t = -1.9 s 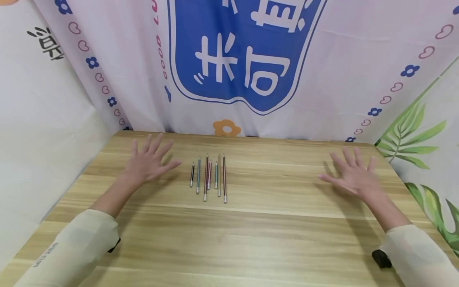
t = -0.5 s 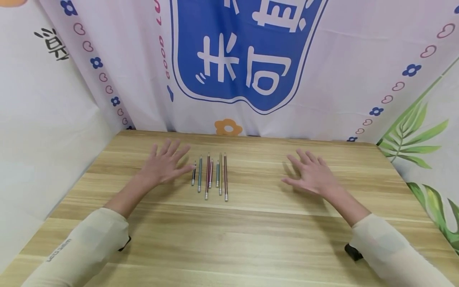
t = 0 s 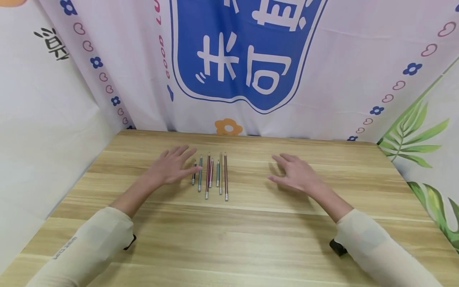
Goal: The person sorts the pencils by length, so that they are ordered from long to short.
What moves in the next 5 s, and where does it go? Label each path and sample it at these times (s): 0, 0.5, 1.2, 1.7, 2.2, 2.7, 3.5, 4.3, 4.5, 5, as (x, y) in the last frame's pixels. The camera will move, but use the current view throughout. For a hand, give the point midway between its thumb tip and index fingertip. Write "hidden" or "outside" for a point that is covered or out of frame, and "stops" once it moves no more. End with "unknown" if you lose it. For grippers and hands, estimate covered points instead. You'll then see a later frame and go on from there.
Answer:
long red striped pencil: (226, 176) (226, 176) (226, 176) (226, 176) (226, 176) (227, 176) (231, 175) (240, 174) (246, 173) (261, 171)
left hand: (192, 158) (195, 159) (197, 159) (199, 162) (199, 166) (200, 169) (203, 157) (203, 154) (203, 154) (200, 155)
right hand: (265, 165) (251, 167) (235, 167) (224, 167) (220, 168) (219, 168) (222, 171) (229, 168) (235, 165) (250, 161)

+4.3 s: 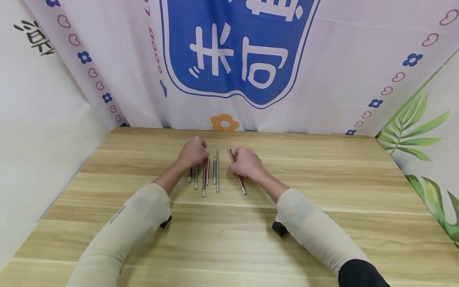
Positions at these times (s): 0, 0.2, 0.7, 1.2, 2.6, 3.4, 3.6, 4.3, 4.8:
long red striped pencil: (237, 171) (243, 170) (259, 167) (275, 166) (310, 170) (319, 172) (322, 173) (327, 175) (326, 174)
left hand: (199, 151) (199, 151) (196, 153) (197, 153) (198, 152) (200, 149) (201, 148) (203, 146) (209, 144)
right hand: (226, 165) (232, 161) (247, 158) (263, 157) (298, 159) (307, 162) (310, 163) (315, 165) (316, 163)

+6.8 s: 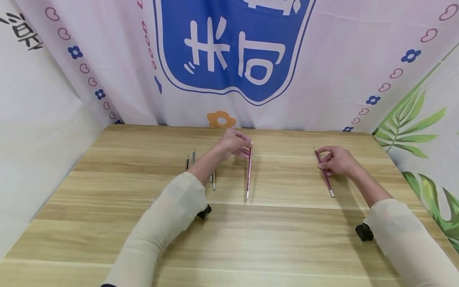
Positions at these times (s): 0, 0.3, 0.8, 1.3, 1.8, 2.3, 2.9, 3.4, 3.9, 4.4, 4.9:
long red striped pencil: (250, 169) (255, 170) (263, 171) (272, 173) (280, 176) (288, 175) (296, 175) (301, 174) (305, 173) (307, 172) (310, 172)
left hand: (246, 145) (250, 146) (257, 147) (265, 149) (272, 152) (279, 153) (287, 153) (290, 153) (295, 153) (297, 152) (300, 152)

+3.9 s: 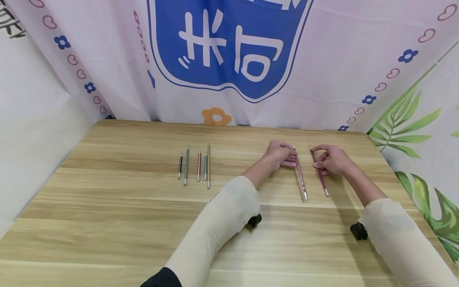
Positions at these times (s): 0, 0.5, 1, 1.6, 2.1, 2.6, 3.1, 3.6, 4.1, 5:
left hand: (290, 152) (293, 151) (296, 151) (297, 151) (296, 152) (300, 154) (300, 156) (298, 156) (288, 154) (273, 150)

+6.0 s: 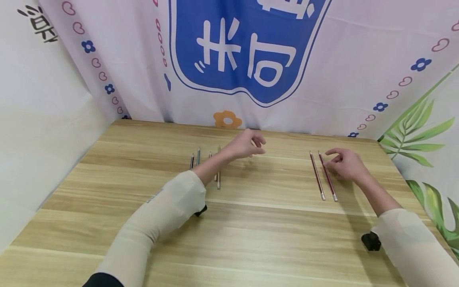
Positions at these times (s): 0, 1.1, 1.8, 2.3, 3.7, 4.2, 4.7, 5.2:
yellow pencil: (219, 174) (219, 174) (219, 174) (219, 174) (219, 174) (219, 174) (221, 168) (229, 168)
medium-length blue pencil: (199, 157) (199, 157) (199, 157) (199, 157) (199, 157) (199, 157) (199, 157) (200, 167)
left hand: (258, 148) (232, 147) (214, 146) (205, 148) (193, 154) stops
right hand: (318, 159) (300, 159) (274, 160) (260, 160) (221, 158) (214, 154) (213, 153) (217, 153)

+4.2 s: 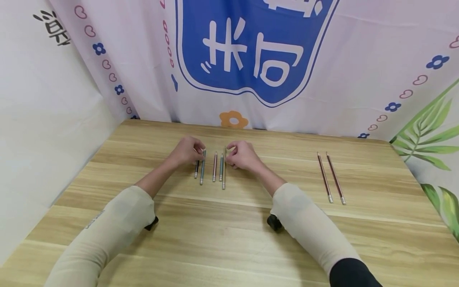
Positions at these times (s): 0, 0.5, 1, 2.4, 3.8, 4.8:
yellow pencil: (224, 167) (225, 168) (233, 168) (242, 168) (259, 170) (267, 170)
right hand: (220, 154) (219, 153) (223, 153) (230, 155) (246, 156) (258, 156)

